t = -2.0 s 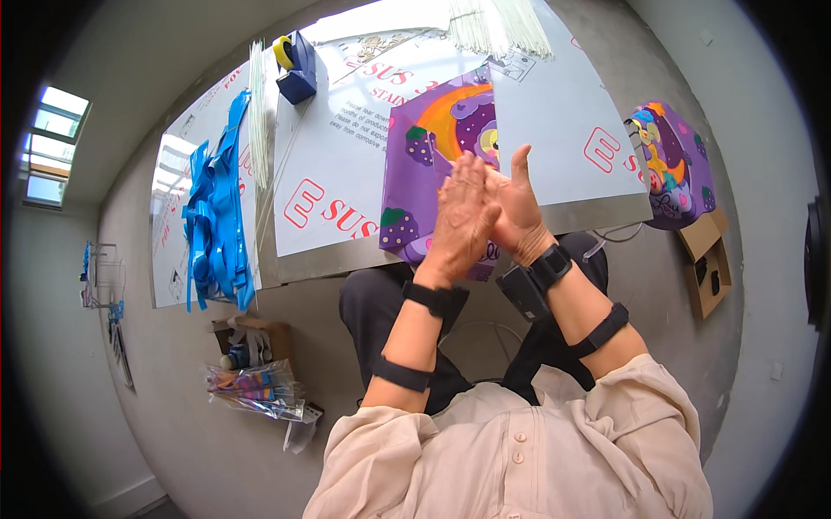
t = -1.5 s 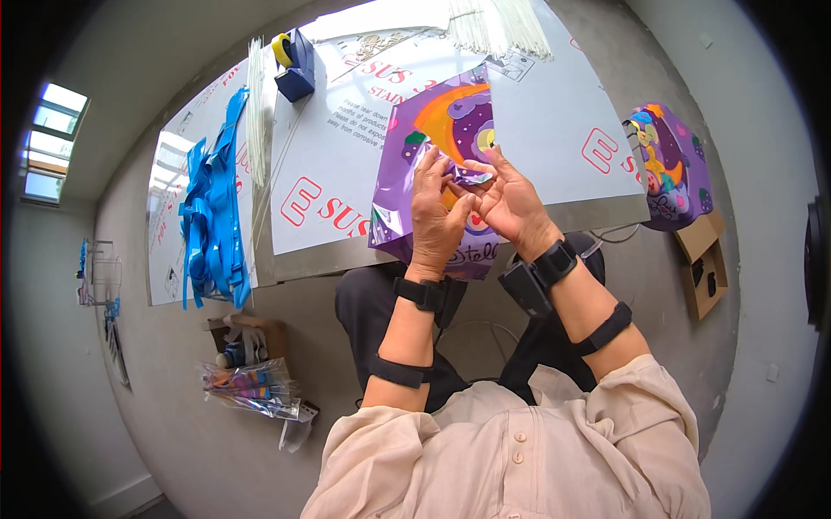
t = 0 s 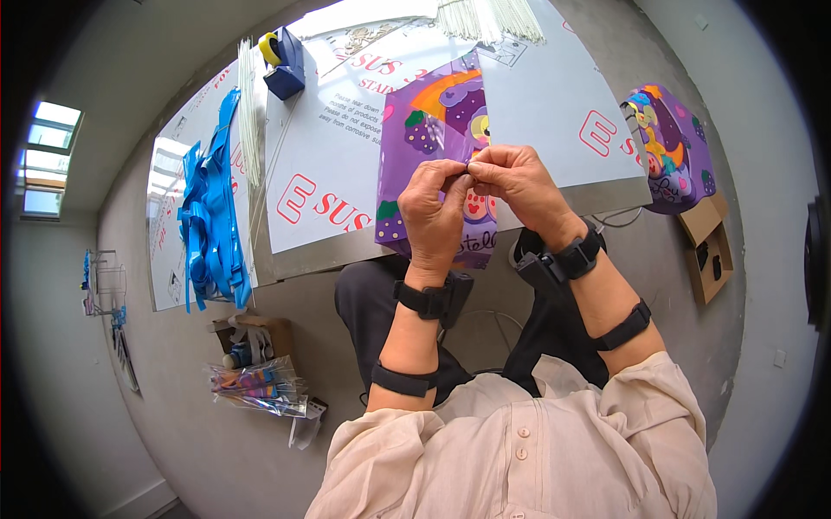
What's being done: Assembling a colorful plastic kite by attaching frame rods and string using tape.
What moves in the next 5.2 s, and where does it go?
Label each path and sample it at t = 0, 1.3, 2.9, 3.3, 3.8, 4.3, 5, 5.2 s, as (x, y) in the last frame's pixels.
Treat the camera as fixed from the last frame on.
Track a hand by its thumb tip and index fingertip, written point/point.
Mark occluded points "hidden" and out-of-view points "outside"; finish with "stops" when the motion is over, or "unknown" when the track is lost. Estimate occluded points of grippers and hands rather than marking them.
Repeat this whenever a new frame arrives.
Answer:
left hand: (468, 176)/(464, 165) (481, 190)/(485, 179) (481, 179)/(470, 190) (470, 171)/(458, 195) (471, 167)/(455, 196) (469, 163)/(462, 186) (491, 174)/(461, 194) (491, 175)/(461, 195)
right hand: (475, 160)/(468, 170) (494, 182)/(501, 188) (485, 160)/(480, 168) (475, 203)/(472, 202) (483, 171)/(472, 154) (472, 187)/(465, 185) (485, 150)/(486, 169) (488, 153)/(486, 166)

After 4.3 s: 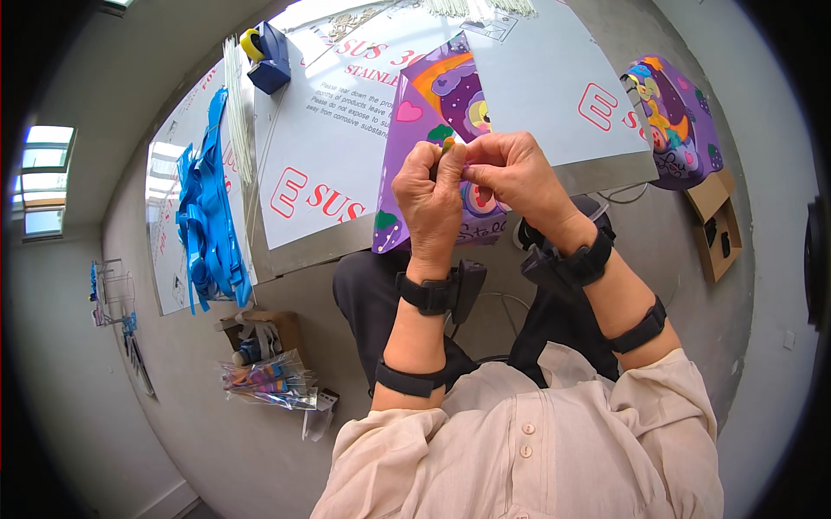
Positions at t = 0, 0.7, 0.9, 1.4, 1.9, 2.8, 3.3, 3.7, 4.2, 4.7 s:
purple cartoon kite sheet: (435, 130) (433, 134) (432, 134) (434, 132) (469, 137) (465, 147) (472, 151) (467, 152) stops
left hand: (458, 143)/(452, 169) (483, 154)/(451, 178) (483, 155)/(451, 178) (464, 149)/(458, 156) (450, 137)/(445, 172) (434, 144)/(449, 159) (433, 148)/(444, 146) (426, 151)/(433, 145) (427, 153)/(430, 142) (434, 156)/(436, 148)
right hand: (463, 169)/(455, 167) (473, 129)/(476, 149) (476, 132)/(476, 146) (490, 125)/(481, 138) (461, 174)/(454, 161) (457, 160)/(461, 171) (453, 166)/(471, 162) (463, 157)/(456, 139) (467, 164)/(458, 152) (467, 160)/(466, 153)

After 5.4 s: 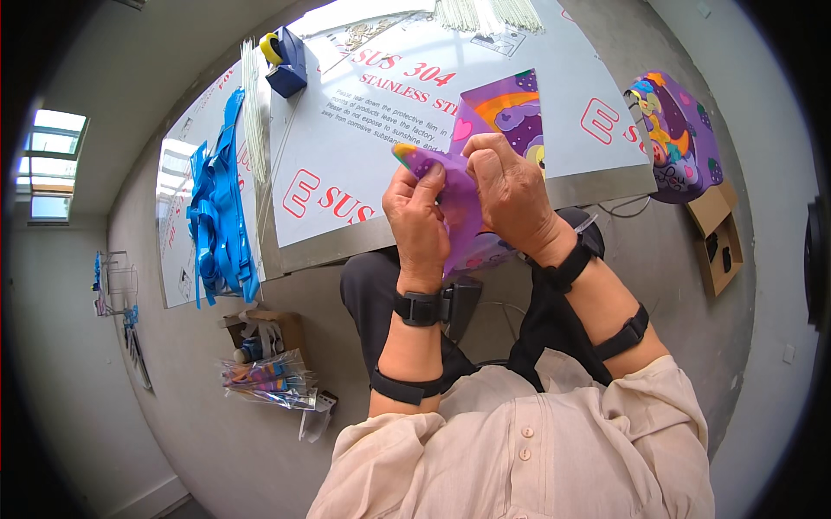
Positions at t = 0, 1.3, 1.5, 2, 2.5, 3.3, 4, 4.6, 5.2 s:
purple cartoon kite sheet: (467, 169) (456, 152) (434, 120) (429, 106) (442, 135) (441, 125) (442, 117) (436, 115) (432, 124)
left hand: (429, 162)/(439, 162) (298, 142)/(297, 142) (235, 161)/(234, 163) (248, 171)/(249, 173) (260, 167)/(260, 171) (439, 162)/(437, 126) (442, 74)/(423, 59) (436, 48)/(414, 32) (431, 50)/(406, 39)
right hand: (478, 172)/(475, 163) (612, 108)/(605, 116) (634, 98)/(629, 103) (635, 96)/(623, 93) (646, 91)/(618, 86) (462, 170)/(457, 130) (453, 217)/(446, 165) (448, 231)/(446, 178) (455, 251)/(440, 195)

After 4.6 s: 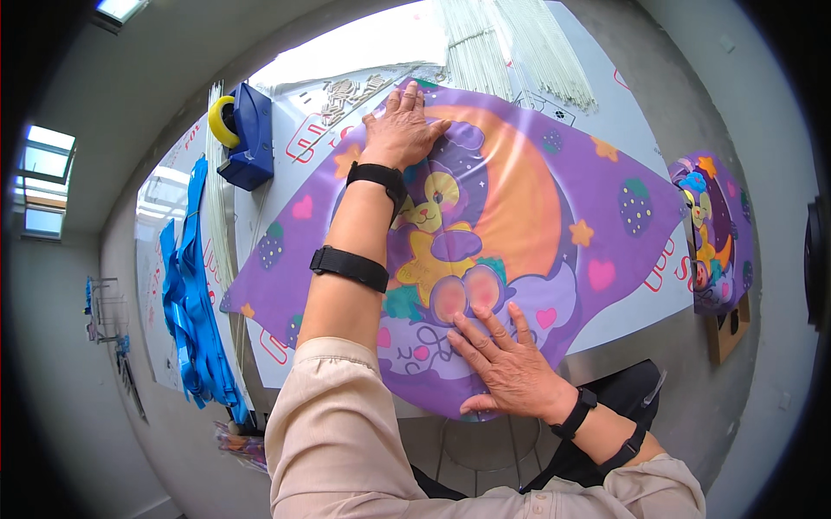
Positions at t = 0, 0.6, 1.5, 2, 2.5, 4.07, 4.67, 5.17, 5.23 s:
purple cartoon kite sheet: (448, 240) (441, 253) (447, 290) (436, 284) stops
thin white frame rod: hidden hidden hidden hidden hidden (514, 54) (484, 118) (368, 276) (356, 269)
left hand: (448, 122)/(417, 91) (441, 126)/(406, 102) (456, 283)/(451, 229) (472, 467)/(489, 417) (477, 419)/(473, 373) (465, 394)/(459, 343) (453, 366)/(455, 333) (388, 328)/(399, 321) (383, 335)/(394, 327)
right hand: (460, 410)/(458, 336) (464, 421)/(451, 357) (430, 241)/(432, 192) (430, 268)/(433, 210) (432, 300)/(436, 242) (520, 82)/(524, 78) (500, 203)/(507, 205) (442, 297)/(445, 299) (447, 205)/(450, 208)

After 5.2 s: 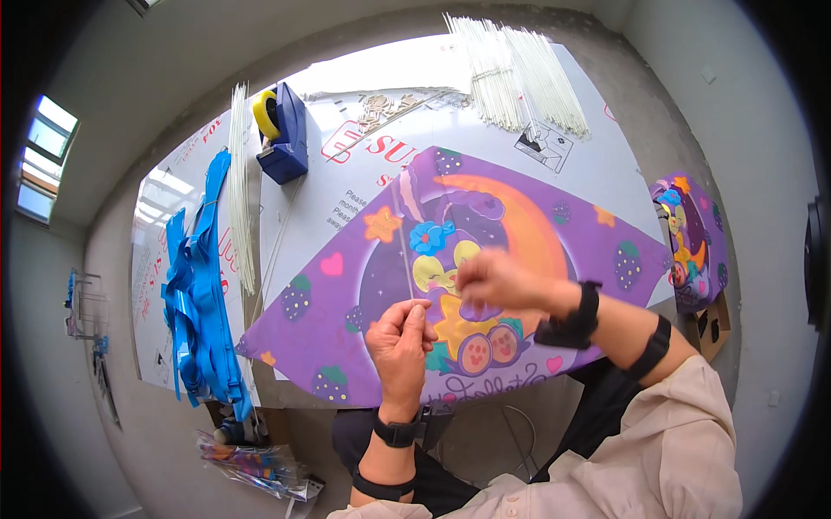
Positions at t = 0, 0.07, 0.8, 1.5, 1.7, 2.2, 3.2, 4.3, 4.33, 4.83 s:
thin white frame rod: (406, 259) (394, 254) (422, 228) (495, 344) (497, 344) (500, 348) (519, 365) (467, 267) (466, 267) (470, 273)
small plastic rod connector: hidden hidden (461, 106) (556, 148) (557, 146) (563, 147) (598, 176) (458, 239) (458, 239) (463, 255)
left hand: (423, 307)/(432, 302) (417, 314)/(426, 309) (411, 377)/(417, 357) (429, 482)/(431, 467) (431, 483)/(433, 467) (432, 483)/(435, 469) (437, 483)/(439, 470) (478, 300)/(471, 303) (477, 298)/(469, 300) (485, 323)/(478, 320)
right hand: (467, 284)/(468, 288) (470, 208)/(472, 211) (464, 104)/(463, 108) (578, 135)/(558, 139) (582, 136)/(561, 137) (592, 133)/(581, 141) (622, 147)/(608, 161) (454, 239)/(461, 242) (455, 238)/(462, 240) (469, 252)/(475, 256)

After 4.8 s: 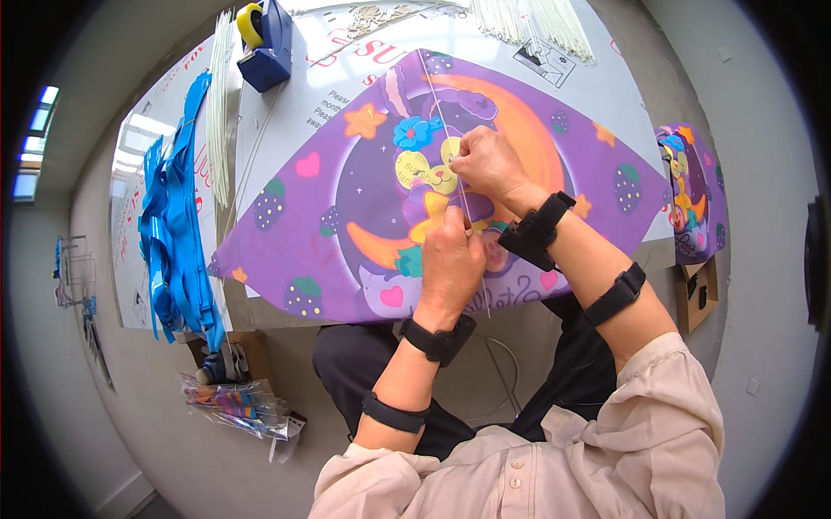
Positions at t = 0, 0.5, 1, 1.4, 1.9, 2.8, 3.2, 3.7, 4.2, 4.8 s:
small plastic rod connector: (453, 161) (455, 165) (454, 164) (449, 149) (454, 156) (446, 152) (452, 158) (450, 165) (445, 147) (446, 146)
left hand: (474, 232)/(467, 229) (470, 236)/(464, 230) (472, 238)/(464, 226) (470, 238)/(463, 226) (470, 236)/(465, 226) (464, 232)/(456, 224) (409, 112)/(399, 92) (412, 59)/(400, 57) (392, 47)/(389, 44) (426, 71)/(424, 60)
right hand: (460, 159)/(466, 163) (463, 162)/(468, 167) (455, 162)/(465, 165) (448, 147)/(462, 149) (460, 154)/(470, 154) (462, 141)/(467, 142) (459, 151)/(468, 147) (465, 161)/(469, 156) (463, 141)/(464, 138) (460, 134)/(464, 135)

